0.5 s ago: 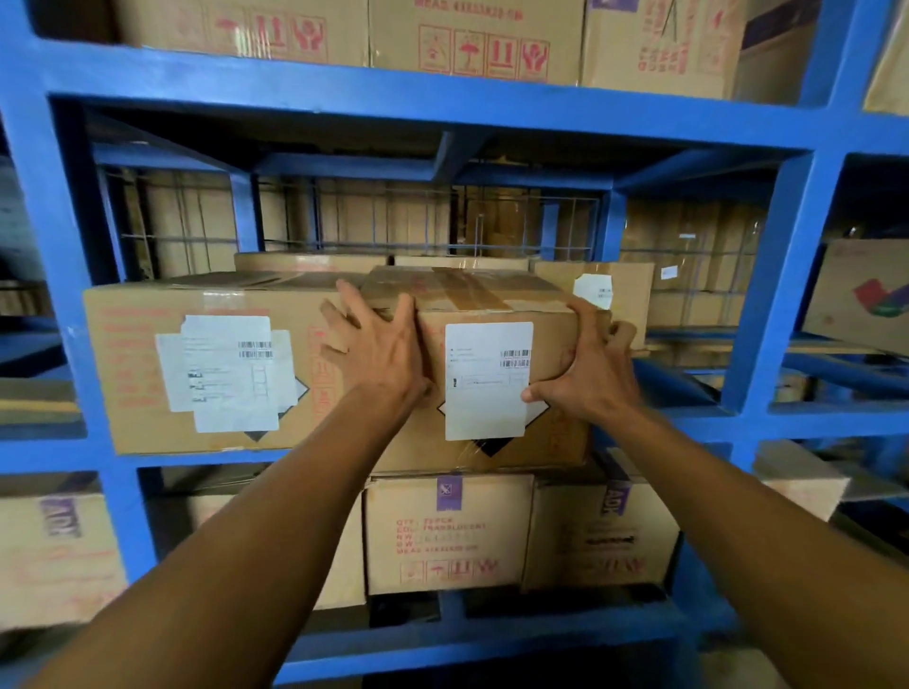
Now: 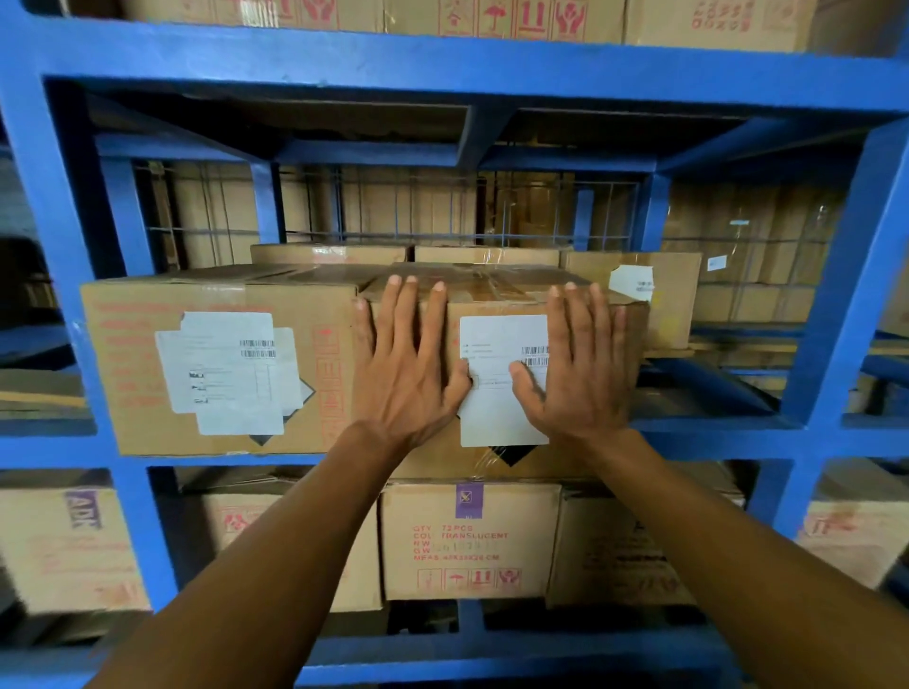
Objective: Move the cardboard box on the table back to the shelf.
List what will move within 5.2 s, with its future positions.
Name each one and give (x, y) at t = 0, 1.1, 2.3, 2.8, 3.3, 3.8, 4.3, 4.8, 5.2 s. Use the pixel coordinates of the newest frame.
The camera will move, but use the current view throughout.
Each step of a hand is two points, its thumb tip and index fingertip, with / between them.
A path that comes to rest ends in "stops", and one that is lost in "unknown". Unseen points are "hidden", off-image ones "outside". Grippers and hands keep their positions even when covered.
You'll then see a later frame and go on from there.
cardboard box with white label: (497, 372) (485, 355) hidden hidden hidden hidden hidden hidden hidden
left hand: (468, 353)/(432, 289) (465, 333)/(433, 275) outside unknown
right hand: (515, 359)/(558, 291) (510, 335)/(549, 282) unknown

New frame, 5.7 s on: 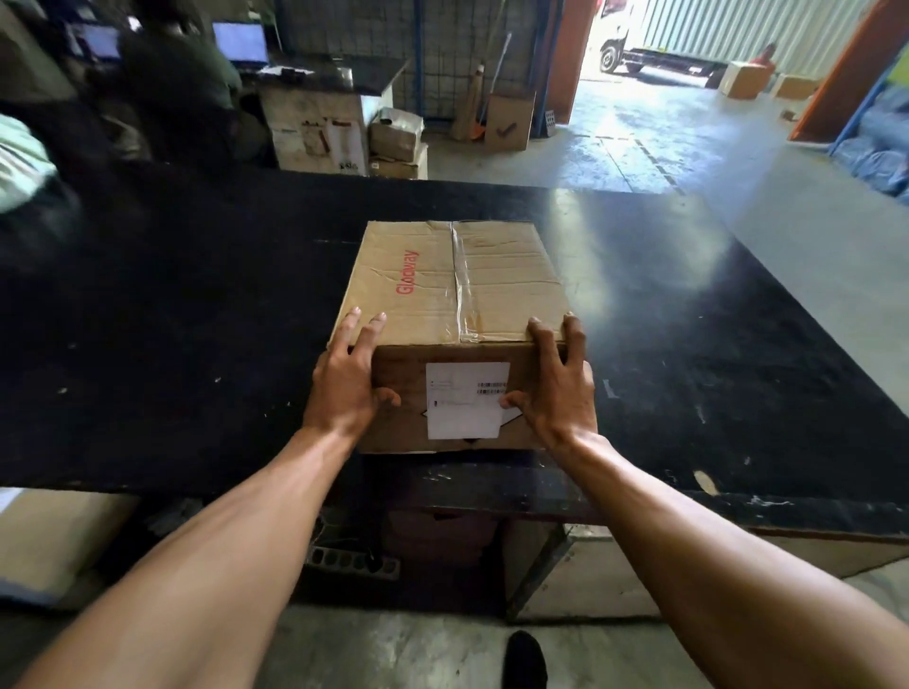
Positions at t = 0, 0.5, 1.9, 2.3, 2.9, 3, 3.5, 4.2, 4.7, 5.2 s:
Glodway cardboard box with white label: (457, 338) (331, 183) hidden hidden hidden hidden hidden hidden hidden hidden
left hand: (396, 395)/(377, 312) (262, 256)/(202, 135) unknown
right hand: (512, 397)/(530, 324) (402, 232)/(412, 134) unknown

